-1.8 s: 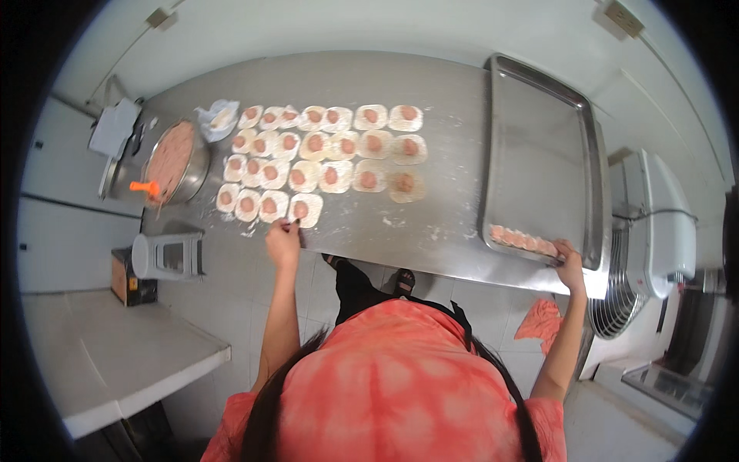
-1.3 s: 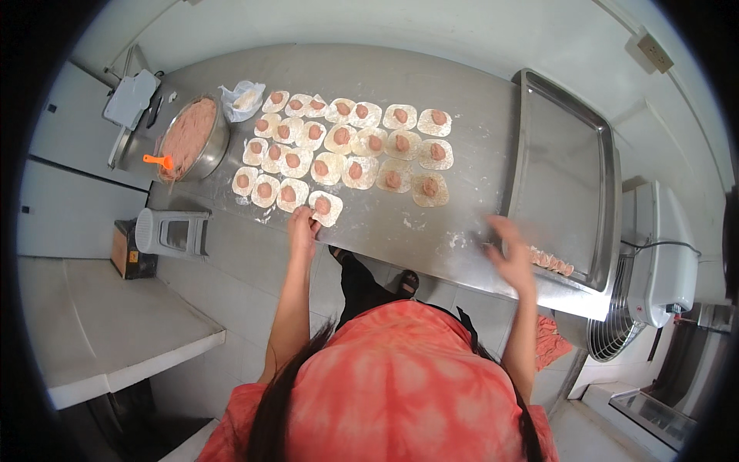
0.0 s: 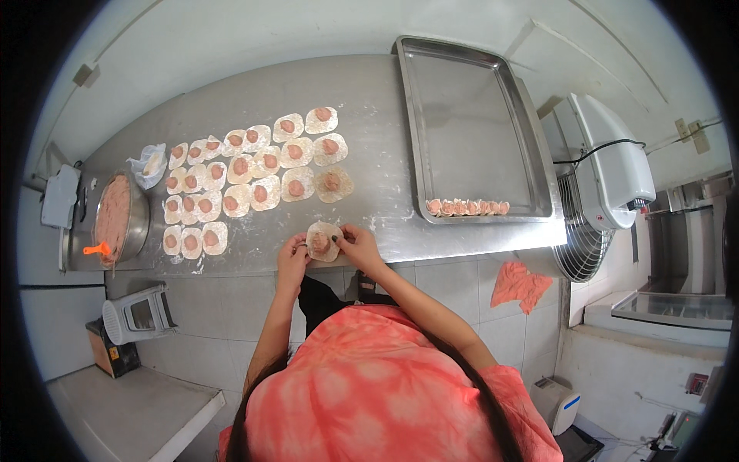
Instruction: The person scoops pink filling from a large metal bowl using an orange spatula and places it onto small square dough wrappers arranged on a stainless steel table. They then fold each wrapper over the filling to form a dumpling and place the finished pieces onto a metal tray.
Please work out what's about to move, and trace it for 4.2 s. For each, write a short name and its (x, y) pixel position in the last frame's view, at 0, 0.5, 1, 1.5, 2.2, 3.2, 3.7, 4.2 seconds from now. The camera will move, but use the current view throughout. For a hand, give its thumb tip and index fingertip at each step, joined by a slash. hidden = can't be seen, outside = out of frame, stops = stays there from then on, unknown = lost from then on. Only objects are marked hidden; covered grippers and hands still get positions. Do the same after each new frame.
square dough wrapper with pink filling: (322, 243) (324, 236) (333, 233) (337, 238) (338, 243) (342, 244) (342, 240) (346, 239)
left hand: (304, 248)/(309, 235) (307, 248)/(311, 232) (324, 241)/(321, 233) (330, 250)/(324, 240) (337, 249)/(332, 236) (341, 248)/(332, 241) (342, 247)/(338, 235) (341, 247)/(336, 235)
right hand: (336, 238)/(334, 235) (345, 239)/(335, 227) (343, 237)/(340, 229) (353, 236)/(348, 228) (352, 240)/(344, 232) (355, 247)/(345, 233) (356, 243)/(346, 230) (355, 240)/(348, 232)

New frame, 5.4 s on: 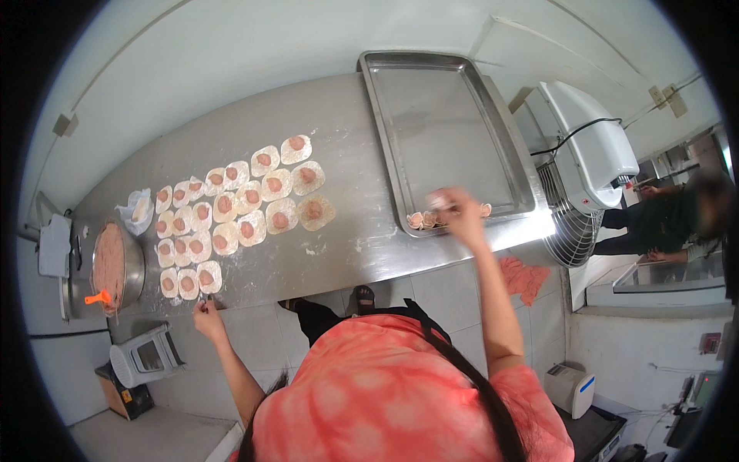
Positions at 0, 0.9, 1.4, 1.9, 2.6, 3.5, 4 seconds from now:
square dough wrapper with pink filling: (439, 202) (497, 211) (498, 211) (497, 211) (466, 223) stops
square dough wrapper with pink filling: (208, 277) (208, 277) (208, 277) (208, 277) (210, 281) (314, 260) (315, 254)
left hand: (208, 300)/(203, 304) (213, 294)/(206, 296) (212, 293)/(205, 296) (212, 291)/(205, 294) (213, 287)/(213, 286) (304, 266)/(307, 251) (313, 260)/(312, 252)
right hand: (438, 214)/(435, 198) (500, 223)/(490, 204) (501, 225)/(491, 203) (503, 227)/(490, 205) (477, 205)/(466, 175) (335, 250)/(328, 244) (333, 251)/(327, 241)

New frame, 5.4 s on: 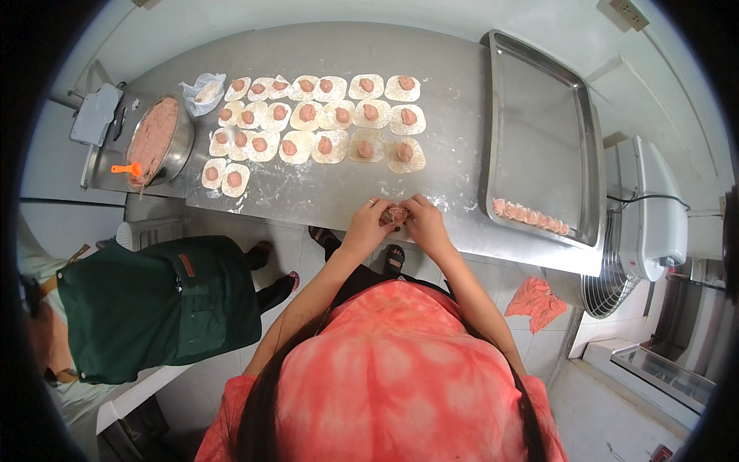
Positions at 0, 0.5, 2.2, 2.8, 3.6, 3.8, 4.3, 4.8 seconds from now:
square dough wrapper with pink filling: (396, 215) (395, 214) (405, 217) (405, 210) (397, 213) (442, 202) (572, 231) (571, 231)
left hand: (395, 222)/(392, 209) (390, 219)/(387, 209) (402, 222)/(397, 212) (402, 216)/(398, 204) (339, 204)/(334, 193) (249, 202)/(245, 199) (230, 194)/(224, 198) (228, 195)/(221, 198)
right hand: (409, 216)/(402, 204) (408, 216)/(401, 200) (418, 219)/(411, 201) (413, 217)/(406, 202) (401, 217)/(392, 212) (446, 210)/(439, 197) (571, 234)/(569, 225) (571, 239)/(566, 227)

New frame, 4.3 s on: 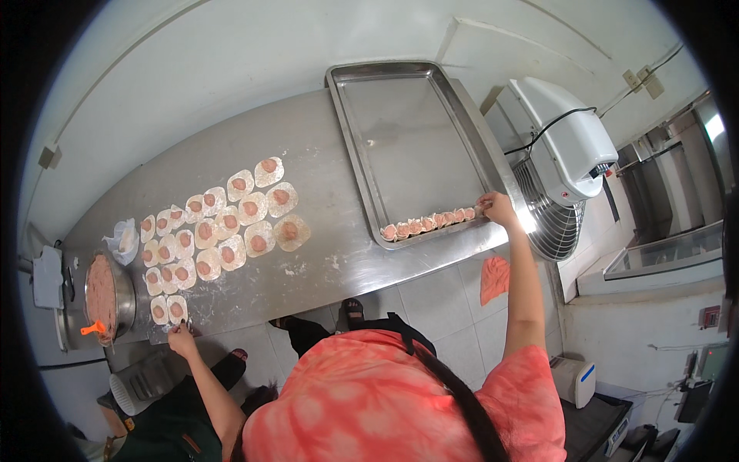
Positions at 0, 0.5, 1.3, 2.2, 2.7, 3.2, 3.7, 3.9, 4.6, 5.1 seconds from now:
square dough wrapper with pink filling: (177, 310) (177, 310) (177, 310) (177, 310) (178, 315) (280, 272) (295, 269) (294, 268) (298, 276) (310, 287)
left hand: (182, 322)/(179, 327) (181, 323)/(177, 328) (180, 324)/(175, 329) (175, 314)/(172, 323) (173, 322)/(174, 314) (271, 274)/(276, 265) (286, 274)/(287, 266) (290, 272)/(286, 259) (299, 283)/(293, 279) (308, 293)/(300, 278)
right hand: (485, 210)/(480, 203) (489, 214)/(477, 206) (487, 227)/(471, 208) (482, 227)/(465, 204) (494, 203)/(486, 175) (298, 259)/(296, 263) (318, 268)/(310, 257) (313, 272)/(306, 257) (317, 280)/(309, 266) (328, 281)/(314, 271)

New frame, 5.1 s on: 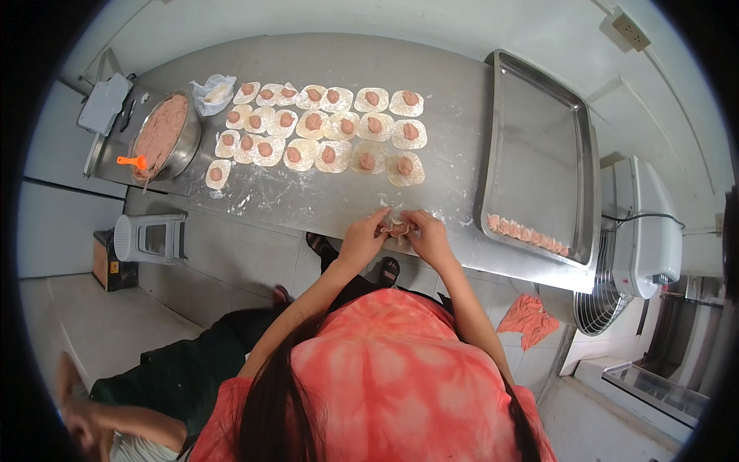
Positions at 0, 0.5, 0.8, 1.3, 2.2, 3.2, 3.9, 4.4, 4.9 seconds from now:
square dough wrapper with pink filling: (397, 229) (398, 227) (398, 230) (400, 227) (408, 227) (416, 223) (567, 251) (568, 253) (573, 257)
left hand: (387, 232)/(388, 215) (393, 231)/(392, 217) (396, 237)/(395, 223) (396, 234)/(394, 223) (402, 234)/(402, 220) (342, 222)/(340, 209) (297, 229)/(293, 219) stops
right hand: (411, 232)/(405, 216) (409, 233)/(404, 217) (409, 234)/(404, 220) (410, 232)/(406, 218) (417, 234)/(412, 219) (425, 235)/(414, 223) (567, 251)/(567, 244) (562, 273)/(561, 244) (566, 265)/(567, 263)

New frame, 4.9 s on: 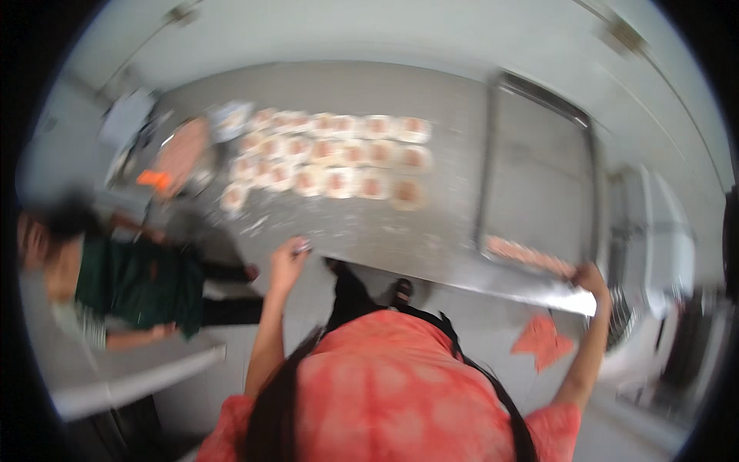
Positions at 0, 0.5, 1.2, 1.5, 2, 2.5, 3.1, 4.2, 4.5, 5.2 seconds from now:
square dough wrapper with pink filling: (233, 196) (231, 198) (225, 211) (222, 208) (254, 193) (307, 198) (399, 245) (433, 253) (437, 253) (427, 263)
left hand: (303, 250)/(301, 241) (234, 210)/(229, 220) (213, 212)/(219, 211) (210, 214)/(217, 208) (240, 197)/(249, 191) (285, 198)/(295, 193) (368, 238)/(378, 234) (414, 256)/(417, 241) (419, 254)/(417, 249) (413, 269)/(411, 261)
right hand: (571, 283)/(573, 281) (583, 303)/(591, 270) (499, 295)/(505, 258) (512, 295)/(525, 258) (529, 295)/(543, 266) (541, 296)/(558, 270) (558, 300)/(572, 276) (437, 258)/(434, 244) (441, 255)/(440, 239) (436, 266)/(429, 256)

